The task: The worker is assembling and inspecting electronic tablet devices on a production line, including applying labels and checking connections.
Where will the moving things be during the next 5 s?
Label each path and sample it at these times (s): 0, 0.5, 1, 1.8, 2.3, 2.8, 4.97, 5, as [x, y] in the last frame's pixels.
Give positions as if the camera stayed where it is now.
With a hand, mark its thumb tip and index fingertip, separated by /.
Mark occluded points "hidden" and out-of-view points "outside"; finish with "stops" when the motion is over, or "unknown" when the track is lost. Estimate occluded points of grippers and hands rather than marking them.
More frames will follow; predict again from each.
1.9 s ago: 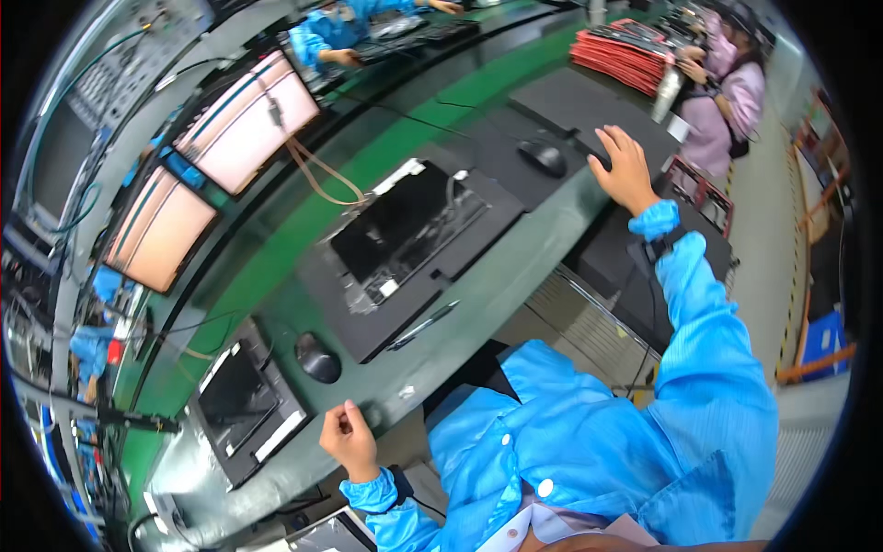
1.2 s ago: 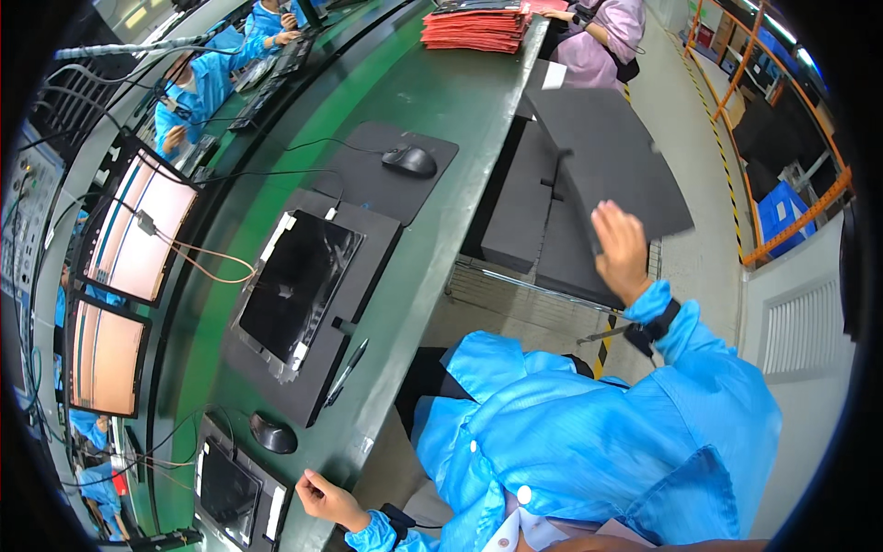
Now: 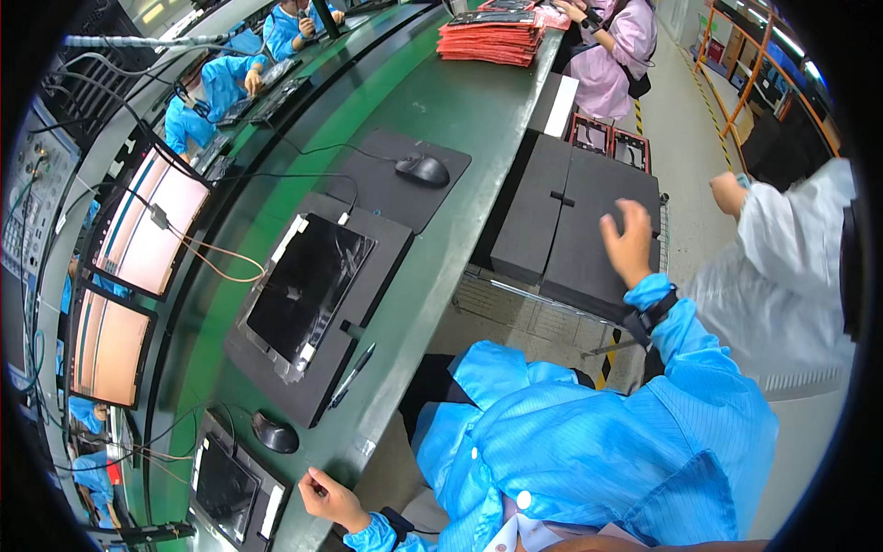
dark grey foam sheet: [603, 232] [603, 230] [600, 229] [577, 260] stops
left hand: [309, 469]/[315, 473] [315, 465]/[317, 470] [315, 466]/[323, 472] [325, 447]/[329, 455] [325, 450]/[331, 458] [330, 452]/[334, 461] [329, 458]/[336, 467] [330, 450]/[337, 461]
right hand: [605, 220]/[619, 203] [648, 215]/[642, 229] [617, 202]/[623, 188] [413, 335]/[402, 335] [415, 341]/[401, 340] [419, 341]/[404, 340] [415, 357]/[402, 357] [419, 351]/[407, 351]

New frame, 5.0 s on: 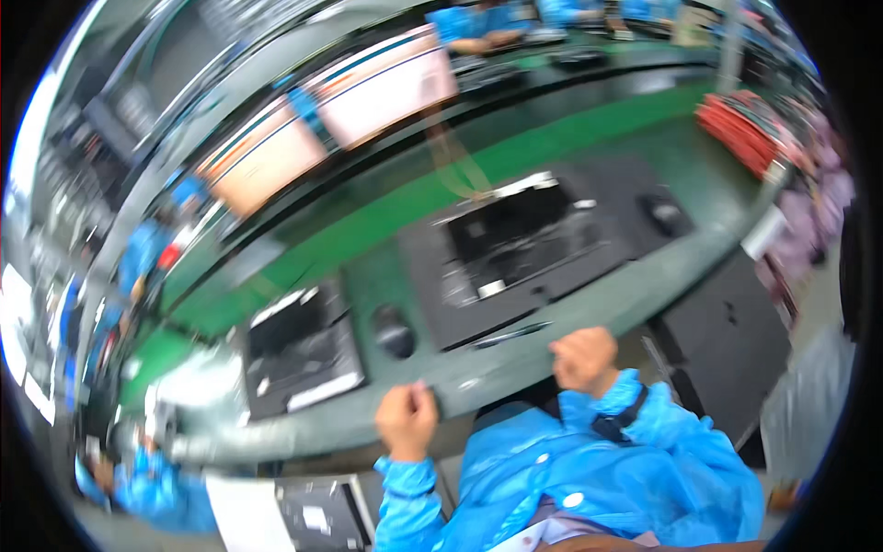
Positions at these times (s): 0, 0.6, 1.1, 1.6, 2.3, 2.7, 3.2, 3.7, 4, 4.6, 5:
film-wrapped tablet: [291, 338] [291, 338] [293, 343] [266, 380] [410, 448] [407, 445] [354, 536] outside stops
black pen: [510, 334] hidden hidden hidden [557, 394] [498, 450] [504, 410] [497, 434] [523, 381] [519, 350] [519, 350]
left hand: [418, 386]/[416, 399] [326, 384]/[299, 368] [327, 379]/[281, 350] [271, 422]/[245, 401] [416, 474]/[410, 455] [430, 468]/[422, 450] outside/[346, 543] outside [384, 547]/[349, 546] [277, 525]/[260, 523] [486, 453]/[489, 442]
right hand: [561, 355]/[555, 349] [462, 357]/[458, 347] [336, 323]/[337, 312] [335, 311]/[302, 281] [517, 399]/[514, 389] [465, 458]/[459, 451] [482, 407]/[466, 400] [476, 441]/[464, 432] [511, 366]/[495, 353] [619, 342]/[629, 314] [671, 385]/[699, 348]

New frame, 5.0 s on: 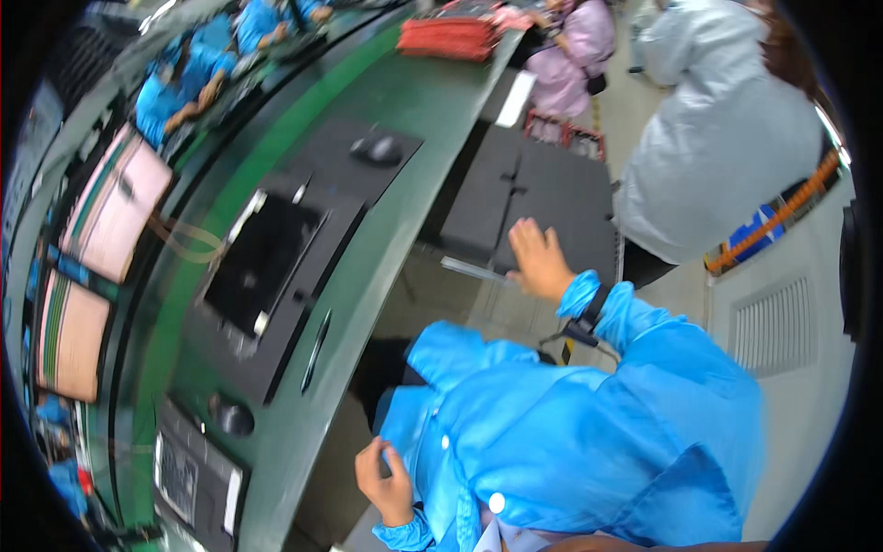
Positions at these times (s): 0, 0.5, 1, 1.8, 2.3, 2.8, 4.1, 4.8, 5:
dark grey foam sheet: [563, 210] [423, 141] outside outside stops
film-wrapped tablet: [262, 265] [262, 265] [262, 265] [262, 265] [253, 265] [258, 268] [288, 511] outside outside
black pen: [316, 351] [316, 351] [316, 351] [316, 351] [316, 351] hidden [384, 459] [362, 341] [357, 351]
black USB cable with white plug: hidden hidden hidden [285, 163] [277, 172] hidden [322, 198] stops
left hand: [388, 450]/[380, 440] [410, 470]/[353, 377] outside [357, 408]/[325, 394] [316, 280]/[259, 265] [241, 387]/[213, 374] [334, 501]/[331, 483] outside outside
right hand: [514, 276]/[515, 230] [518, 312]/[502, 316] [354, 447]/[322, 453] [325, 189]/[310, 184] [309, 188]/[307, 182] [306, 189]/[271, 188] [368, 477]/[348, 477] [349, 343]/[325, 341] [347, 345]/[320, 341]

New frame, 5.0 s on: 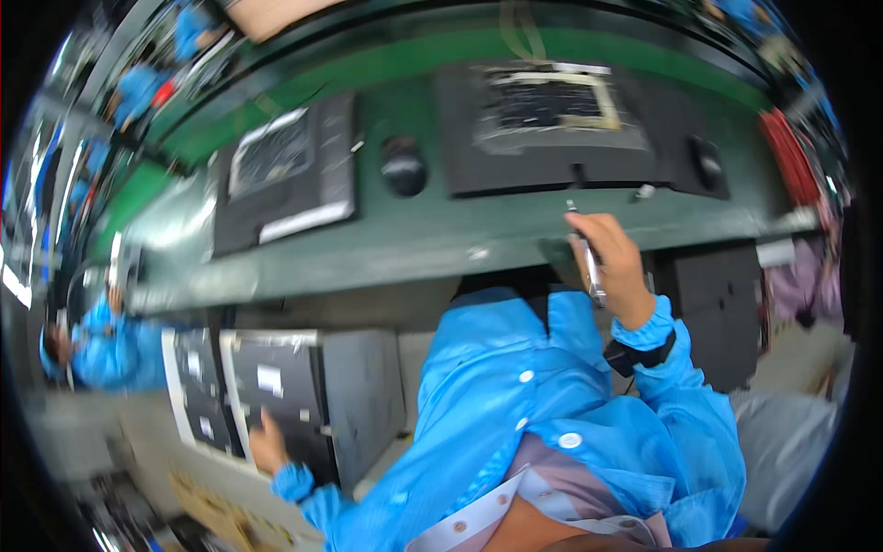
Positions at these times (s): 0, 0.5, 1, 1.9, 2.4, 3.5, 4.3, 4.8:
black pen: [586, 255] [578, 209] stops
left hand: [266, 410]/[269, 426] [480, 251]/[482, 214] [512, 225]/[502, 175] [503, 222]/[495, 181] [496, 221]/[492, 180] [508, 222]/[501, 181] stops
right hand: [579, 240]/[575, 215] [587, 241]/[597, 216] [651, 205]/[668, 162] [652, 193]/[669, 162] [648, 193]/[670, 165] [670, 125]/[671, 120] [694, 139]/[711, 118] [695, 164]/[709, 147]

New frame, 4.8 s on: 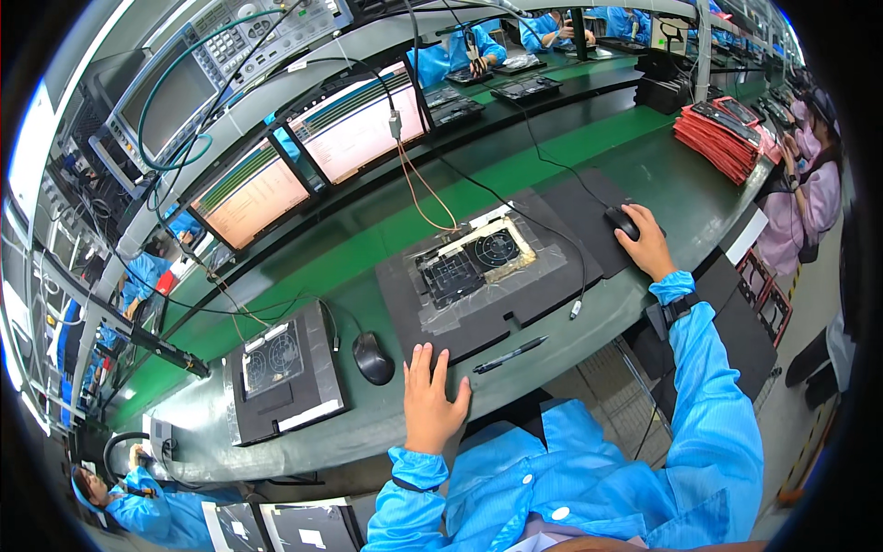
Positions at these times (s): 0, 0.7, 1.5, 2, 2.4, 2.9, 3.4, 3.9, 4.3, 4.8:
left hand: [462, 381]/[446, 352] [464, 382]/[447, 352] [470, 379]/[453, 349] [396, 367]/[370, 348] [402, 363]/[352, 338] [394, 362]/[346, 335] [368, 364]/[333, 339] [368, 362]/[324, 342] [361, 362]/[326, 339] [359, 361]/[327, 339]
right hand: [619, 233]/[625, 207] [621, 229]/[631, 200] [624, 228]/[627, 200] [624, 225]/[625, 202] [623, 226]/[627, 195] [630, 223]/[638, 193] [628, 221]/[642, 199] [620, 221]/[632, 204] [643, 216]/[651, 205] [521, 431]/[526, 422]

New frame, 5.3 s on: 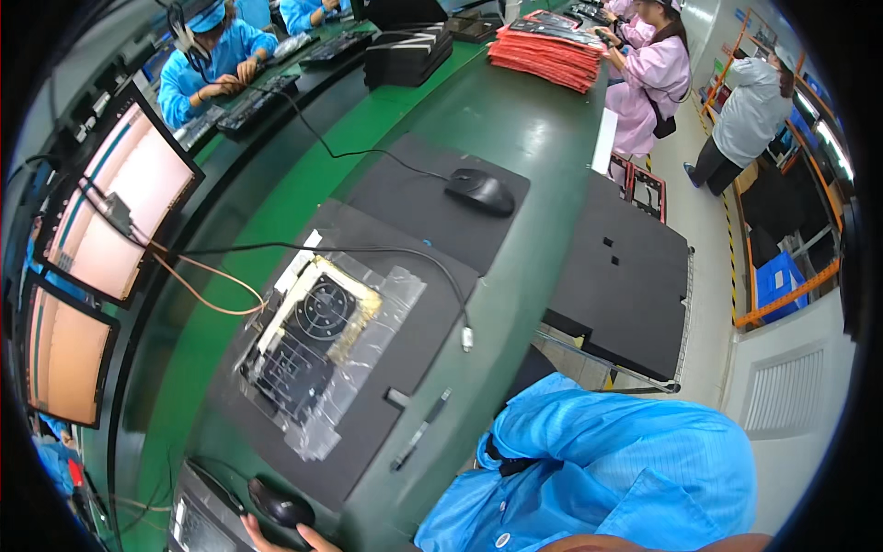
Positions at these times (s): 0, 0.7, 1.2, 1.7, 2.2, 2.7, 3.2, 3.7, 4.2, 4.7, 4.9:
left hand: [299, 521]/[244, 521] [306, 529]/[257, 525] [296, 507]/[283, 506] [299, 499]/[294, 504] [302, 504]/[290, 501] [290, 527]/[284, 522] [280, 530]/[274, 526] [285, 516]/[240, 514] [284, 510]/[235, 511] [284, 512]/[239, 512] [290, 514]/[244, 511]
right hand: [435, 453]/[442, 446] [480, 421]/[487, 407] [446, 435]/[432, 425] [463, 474]/[458, 472] [422, 486]/[427, 488] [416, 509]/[417, 502] [413, 512]/[418, 505] [404, 510]/[411, 504] [394, 524]/[410, 513] [402, 521]/[409, 510] [407, 522]/[419, 510]

